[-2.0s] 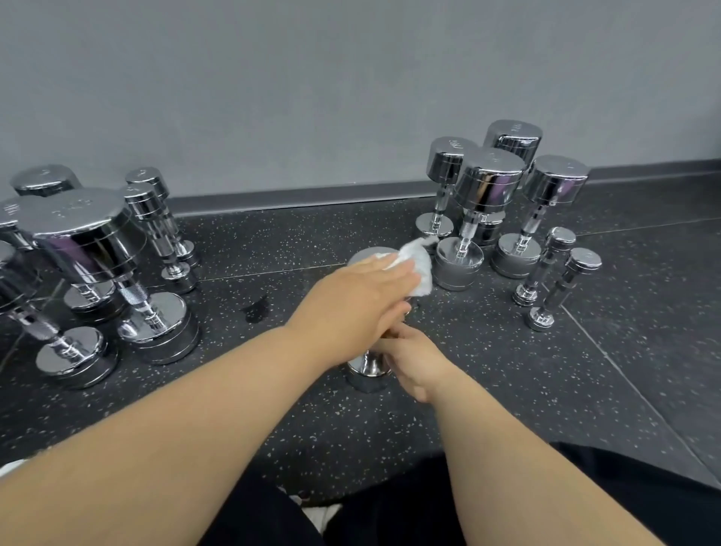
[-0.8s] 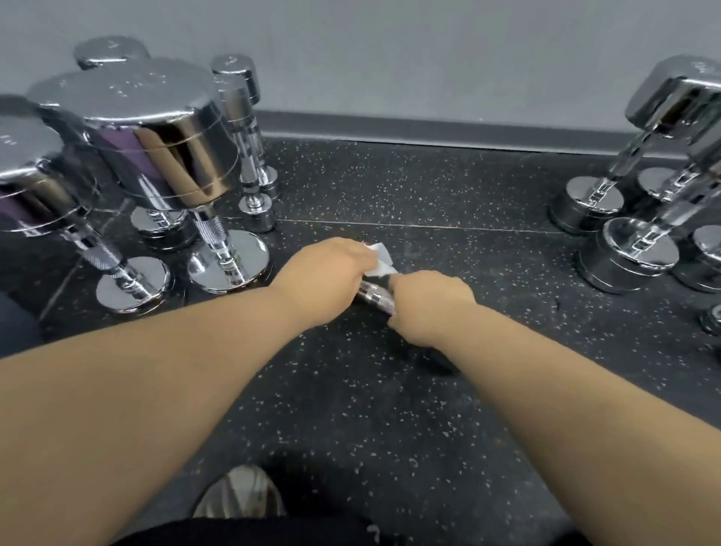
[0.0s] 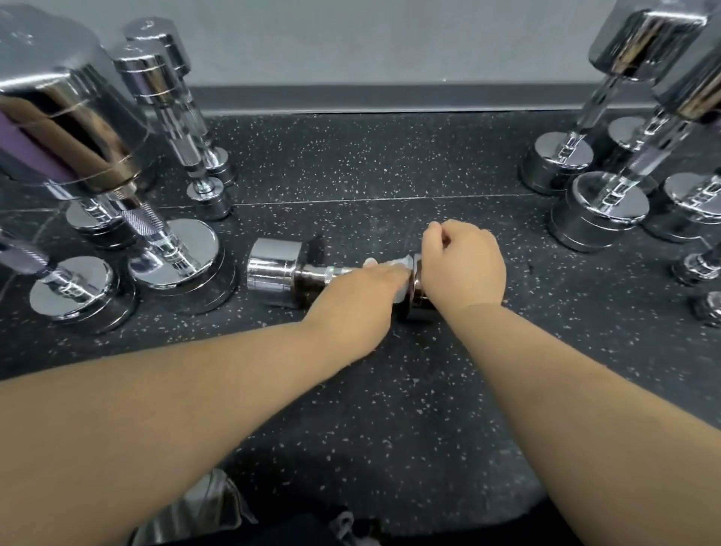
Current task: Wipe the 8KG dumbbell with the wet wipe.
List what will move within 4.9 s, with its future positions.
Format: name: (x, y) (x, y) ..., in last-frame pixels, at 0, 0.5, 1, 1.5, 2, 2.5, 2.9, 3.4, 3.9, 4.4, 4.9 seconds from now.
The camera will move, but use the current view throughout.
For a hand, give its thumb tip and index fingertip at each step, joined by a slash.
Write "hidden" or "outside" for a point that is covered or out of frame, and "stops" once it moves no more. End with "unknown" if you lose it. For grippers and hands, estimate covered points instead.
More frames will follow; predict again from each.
chrome 8KG dumbbell: (351, 278) (352, 270) (359, 268) (331, 232) (332, 218) (328, 209) (342, 217) (345, 215) (339, 216) (354, 222) (341, 232)
white wet wipe: (399, 276) (387, 258) (371, 261) (377, 225) (366, 217) (356, 209) (362, 211) (371, 227) (327, 222) (384, 200) (363, 221)
left hand: (366, 287)/(404, 274) (343, 283)/(392, 255) (359, 269)/(377, 258) (372, 239)/(357, 220) (352, 226)/(361, 200) (331, 226)/(335, 205) (327, 221)/(337, 195) (366, 224)/(362, 209) (301, 225)/(304, 227) (373, 213)/(366, 222) (358, 230)/(346, 227)
right hand: (440, 222)/(440, 260) (436, 228)/(432, 248) (434, 199)/(441, 213) (414, 198)/(404, 179) (401, 162)/(386, 173) (400, 159)/(383, 175) (396, 154)/(381, 174) (396, 152)/(381, 172) (406, 155)/(390, 170) stops

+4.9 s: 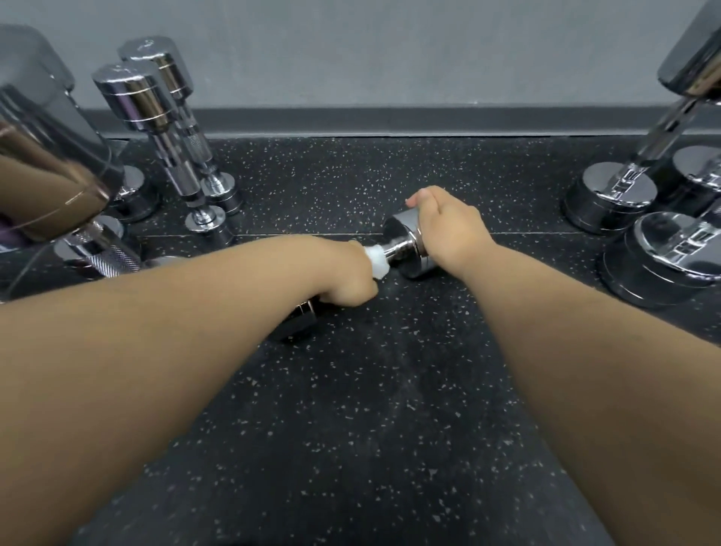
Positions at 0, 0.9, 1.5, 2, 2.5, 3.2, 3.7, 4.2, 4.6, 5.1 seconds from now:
chrome 8KG dumbbell: (351, 271) (393, 307) (392, 310) (633, 407) (716, 439) (641, 403) (620, 390) (612, 383) stops
white wet wipe: (377, 261) (439, 206) (449, 173) (550, 243) outside (688, 227) (697, 205) (689, 239) outside outside
left hand: (371, 272)/(358, 266) (448, 211)/(439, 265) (485, 159)/(454, 231) (625, 243)/(645, 206) (701, 264)/outside outside outside/(658, 218) (699, 379)/(648, 240) outside/(646, 220) outside/(640, 223)
right hand: (430, 192)/(406, 202) (499, 253)/(454, 295) (477, 241)/(475, 256) outside outside outside/(664, 174) outside/(682, 144) outside/(656, 203) outside/(700, 228) outside/(716, 217)

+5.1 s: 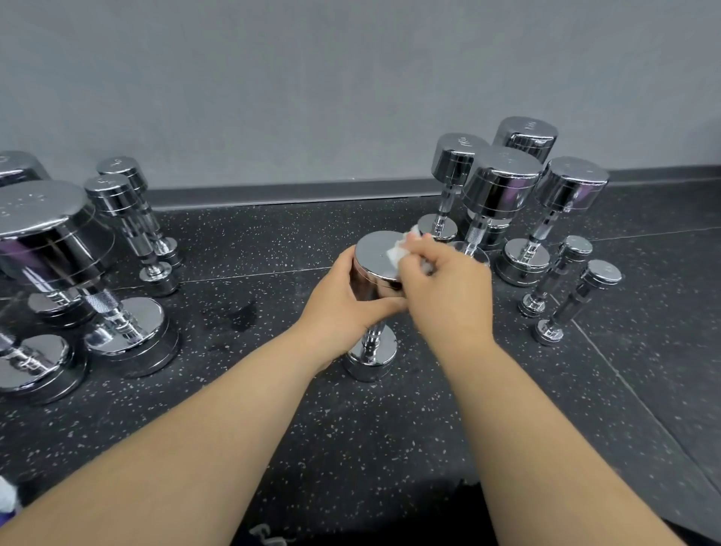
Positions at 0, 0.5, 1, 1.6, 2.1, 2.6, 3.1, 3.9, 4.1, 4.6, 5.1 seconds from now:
white wet wipe: (400, 251) (400, 242) (388, 232) (404, 252) (442, 225) (420, 284) (417, 291) (401, 290) (382, 236) (343, 275) (391, 242)
left hand: (407, 306)/(379, 248) (403, 306)/(377, 250) (405, 309)/(376, 253) (407, 311)/(379, 250) (417, 309)/(376, 239) (411, 352)/(392, 268) (418, 349)/(391, 262) (415, 327)/(380, 251) (415, 322)/(381, 247) (395, 311)/(383, 253) (394, 313)/(382, 250)
right hand: (410, 257)/(390, 244) (410, 238)/(392, 235) (387, 226)/(387, 228) (394, 266)/(391, 249) (425, 219)/(426, 217) (394, 291)/(408, 277) (390, 303)/(396, 275) (372, 309)/(388, 295) (369, 235)/(376, 241) (357, 256)/(340, 227) (409, 250)/(394, 228)

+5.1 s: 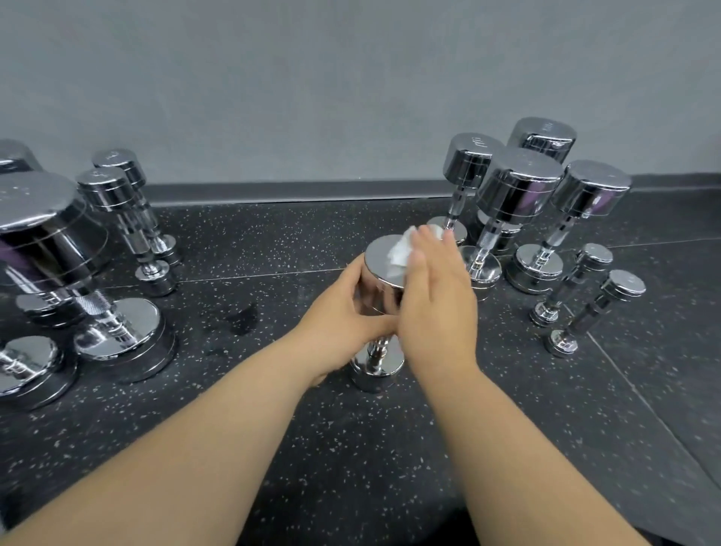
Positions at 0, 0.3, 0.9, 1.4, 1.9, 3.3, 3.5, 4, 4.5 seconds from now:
white wet wipe: (406, 248) (416, 246) (420, 259) (436, 281) (394, 273) (354, 324) (344, 272) (356, 278) (401, 233)
left hand: (407, 323)/(395, 256) (372, 308)/(401, 268) (356, 240)/(396, 266) (385, 299)/(398, 296) (383, 290)/(373, 289) (335, 323)/(346, 309) (336, 302)/(336, 278) (355, 291)/(390, 295) (392, 194)/(410, 239)
right hand: (427, 257)/(408, 232) (448, 225)/(401, 242) (425, 269)/(418, 249) (434, 302)/(443, 287) (399, 298)/(438, 263) (432, 257)/(394, 261) (430, 256)/(395, 260) (437, 256)/(399, 260) (445, 256)/(401, 261)

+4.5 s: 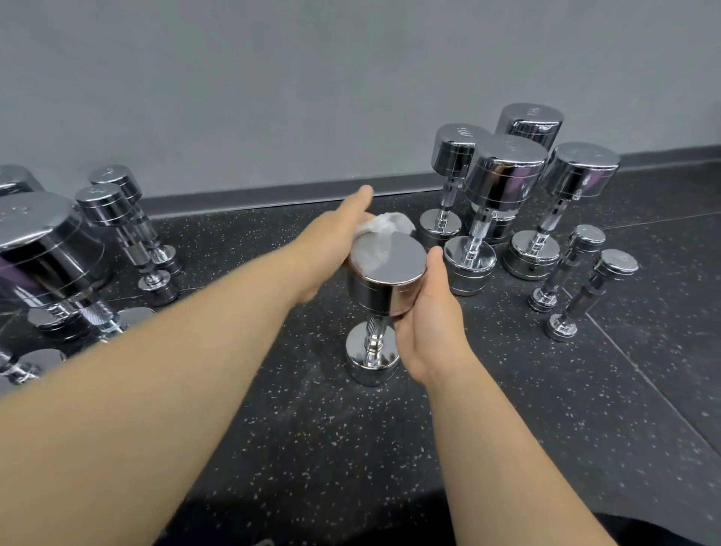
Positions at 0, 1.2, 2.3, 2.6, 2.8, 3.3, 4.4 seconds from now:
white wet wipe: (384, 226) (416, 305) (415, 294) (417, 292) (411, 308) (374, 328) (352, 247)
left hand: (372, 189)/(394, 232) (450, 267)/(453, 288) (340, 275)/(357, 275) (343, 274)/(363, 276) (351, 275)/(371, 276) (349, 271)/(369, 281) (358, 257)/(365, 261)
right hand: (429, 246)/(388, 254) (472, 276)/(427, 265) (410, 298)/(398, 276) (403, 295)/(389, 281) (411, 316)/(399, 291) (370, 333)/(366, 302) (405, 247)/(392, 261)

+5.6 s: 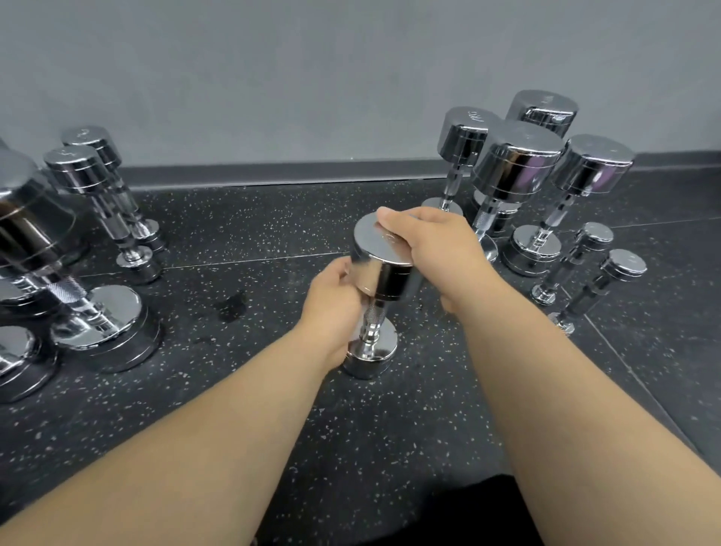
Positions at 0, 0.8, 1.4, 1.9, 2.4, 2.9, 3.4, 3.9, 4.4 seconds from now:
chrome 8KG dumbbell: (376, 306) (380, 308) (376, 309) (373, 303) (378, 301) (373, 301) (376, 299) (377, 305) (389, 314)
white wet wipe: hidden (383, 337) (354, 321) (383, 321) (382, 312) (373, 334) (391, 308) (436, 287) (429, 307)
left hand: (372, 274)/(380, 271) (379, 320)/(367, 323) (373, 347)/(374, 337) (344, 349)/(354, 314) (351, 359)/(367, 318) (349, 359)/(368, 315) (343, 366)/(365, 318) (307, 246)/(338, 263) (415, 230)/(409, 269)
right hand: (377, 206)/(379, 227) (441, 233)/(397, 245) (363, 340)/(358, 332) (380, 329)/(371, 339) (383, 322)/(382, 305) (379, 338)/(374, 322) (393, 323)/(394, 321) (436, 288)/(419, 280) (413, 251)/(406, 266)

